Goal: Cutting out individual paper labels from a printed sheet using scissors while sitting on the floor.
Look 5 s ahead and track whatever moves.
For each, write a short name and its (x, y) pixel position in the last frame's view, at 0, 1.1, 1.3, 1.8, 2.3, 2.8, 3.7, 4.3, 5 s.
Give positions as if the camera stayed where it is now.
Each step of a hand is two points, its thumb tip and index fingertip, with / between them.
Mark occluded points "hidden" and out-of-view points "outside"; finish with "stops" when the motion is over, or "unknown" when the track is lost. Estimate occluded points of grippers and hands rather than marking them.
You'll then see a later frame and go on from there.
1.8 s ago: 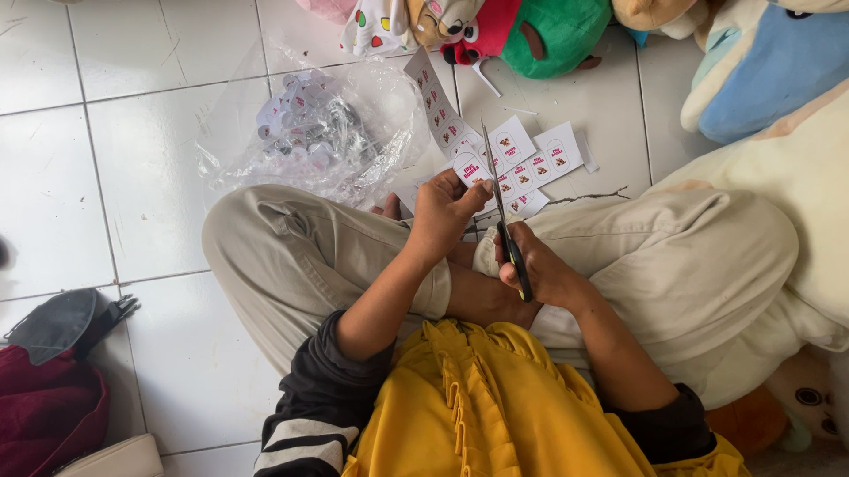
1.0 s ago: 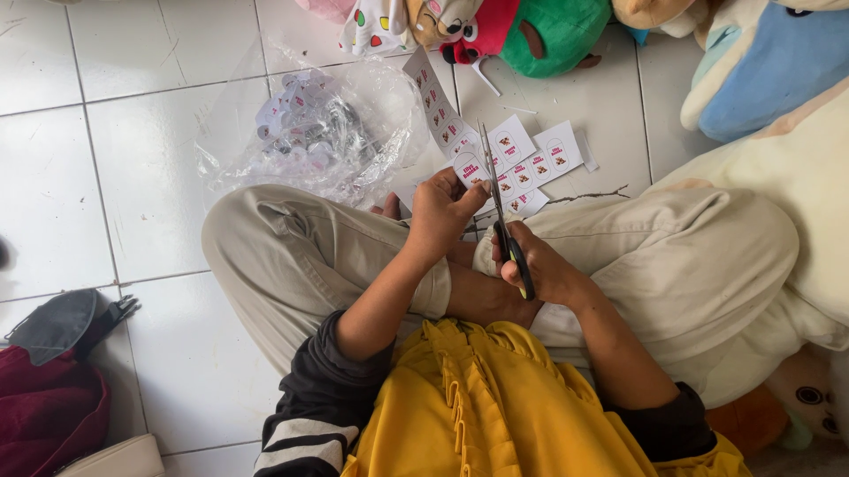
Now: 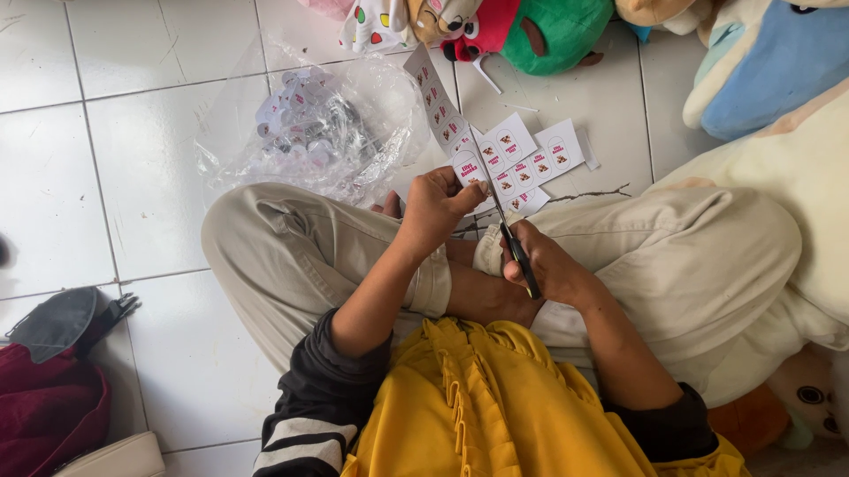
left hand: (483, 191)/(477, 187) (481, 190)/(477, 185) (479, 191)/(476, 186) (479, 189)/(475, 183) (482, 186)/(478, 182) (483, 185)/(478, 180) (467, 164)/(467, 169) (485, 181)/(482, 185) (480, 190)/(481, 187)
right hand: (497, 270)/(502, 245) (502, 269)/(513, 249) (503, 268)/(514, 250) (505, 266)/(517, 251) (505, 266)/(517, 249) (507, 259)/(519, 246) (499, 256)/(512, 243) (514, 271)/(499, 254) (501, 268)/(501, 245)

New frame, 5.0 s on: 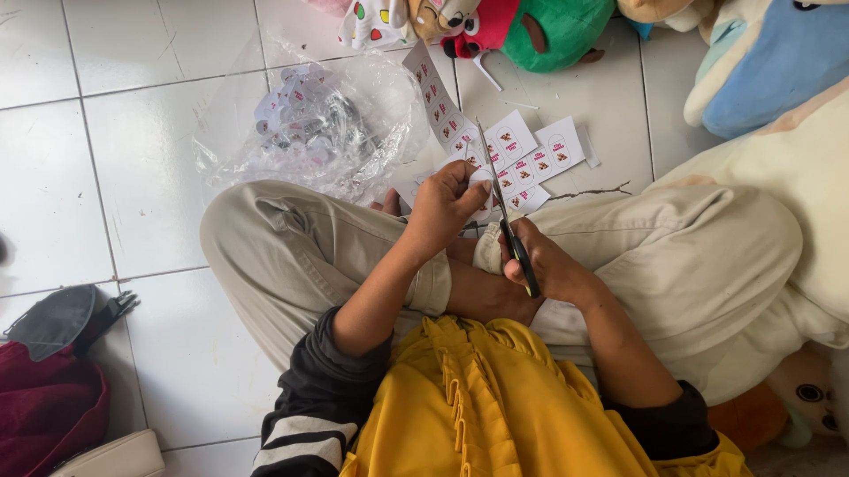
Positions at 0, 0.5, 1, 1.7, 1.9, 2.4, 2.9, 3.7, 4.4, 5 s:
right hand: (501, 266)/(502, 243) (502, 264)/(500, 243) (504, 262)/(502, 244) (508, 262)/(512, 247) (509, 263)/(513, 246) (501, 268)/(512, 242) (504, 266)/(503, 251) (500, 261)/(502, 247) (505, 265)/(507, 251) (510, 268)/(515, 254)

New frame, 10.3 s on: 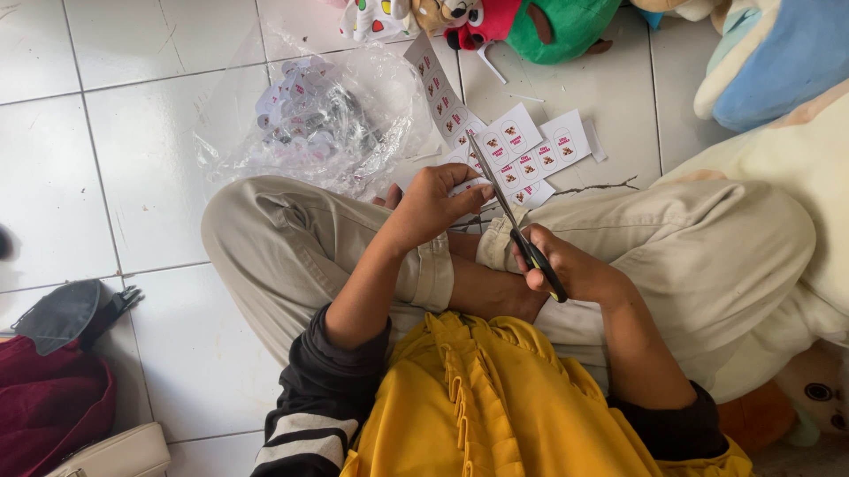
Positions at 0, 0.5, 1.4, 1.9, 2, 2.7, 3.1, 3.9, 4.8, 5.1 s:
black and yellow scissors: (513, 225) (513, 225) (516, 219) (521, 190) (512, 192) (497, 152) (488, 159) (493, 154) (493, 154) (499, 164)
small oval paper label: (472, 184) (468, 184) (469, 181) (480, 164) (476, 164) (417, 147) (460, 157) hidden hidden hidden
clear plastic bag of labels: (309, 118) (309, 118) (309, 118) (309, 118) (309, 118) (309, 118) (309, 118) (291, 117) (310, 131) (330, 129)
left hand: (489, 191)/(487, 195) (487, 191)/(485, 194) (486, 186)/(483, 194) (463, 156)/(481, 148) (467, 154)/(484, 144) (408, 143)/(363, 120) (445, 156)/(447, 136) (328, 157)/(293, 121) (208, 114)/(197, 105) (330, 115)/(297, 88)
right hand: (524, 277)/(517, 258) (518, 278)/(519, 253) (514, 269)/(526, 247) (509, 220)/(525, 218) (505, 223)/(525, 216) (510, 177)/(526, 159) (492, 163)/(493, 152) (326, 85)/(324, 81) (377, 192)/(357, 183) (522, 171)/(535, 158)

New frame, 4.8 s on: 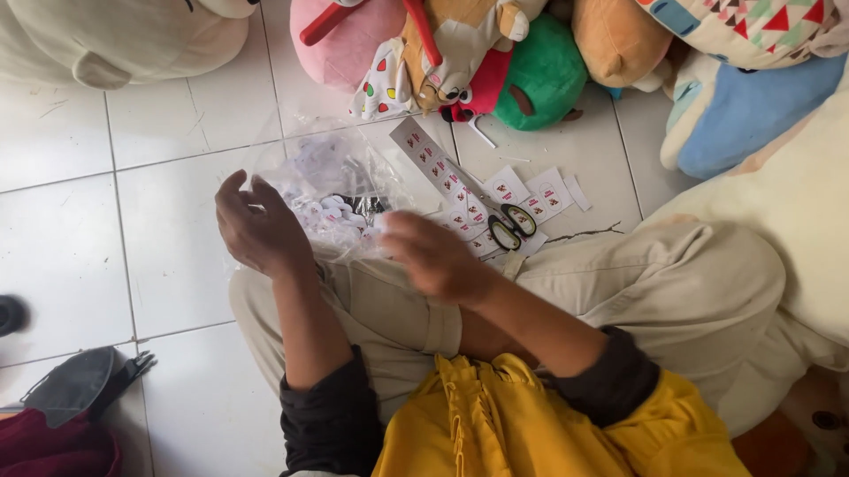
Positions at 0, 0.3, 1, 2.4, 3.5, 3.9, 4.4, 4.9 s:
black and yellow scissors: (495, 209) (496, 216) (525, 203) (591, 205) (645, 211) (646, 207) (618, 208) (593, 210)
clear plastic bag of labels: (332, 196) (349, 194) (317, 189) (312, 197) stops
printed strip of six labels: (470, 211) (470, 211) (470, 211) (501, 190) (555, 217) (538, 216) (523, 211) (501, 222)
left hand: (246, 186)/(238, 179) (353, 183)/(329, 163) (394, 212)/(370, 214) (487, 212)/(472, 223) (483, 220)/(457, 198) (453, 214)/(432, 177) (506, 241)/(528, 253) (507, 240)/(520, 233)
right hand: (395, 247)/(378, 240) (518, 222)/(528, 210) (521, 219)/(525, 229) (574, 227)/(575, 233) (600, 240)/(602, 204) (586, 234)/(600, 215) (558, 241)/(575, 211) (546, 251)/(565, 214)

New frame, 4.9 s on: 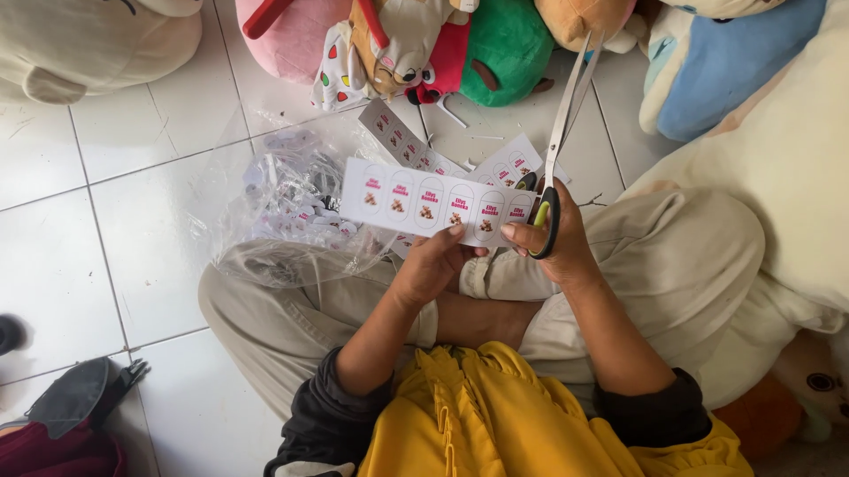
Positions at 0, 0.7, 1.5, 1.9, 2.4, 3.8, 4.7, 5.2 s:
black and yellow scissors: (547, 183) (465, 246) (459, 244) (458, 244) (457, 243) (458, 244) (459, 245) (466, 237)
printed strip of six labels: (438, 204) (327, 213) (373, 209) (371, 210) (368, 211) (348, 215) stops
left hand: (460, 222)/(475, 213) (378, 196)/(381, 195) (426, 210)/(406, 192) (423, 205)/(400, 183) (418, 204)/(398, 183) (408, 212)/(399, 204) (407, 203)/(399, 201) (408, 204)/(400, 202)
right hand: (502, 229)/(521, 189) (468, 326)/(465, 255) (465, 312)/(457, 257) (463, 313)/(457, 256) (462, 313)/(460, 260) (451, 292)/(464, 273) (450, 282)/(464, 272) (459, 267)/(468, 263)

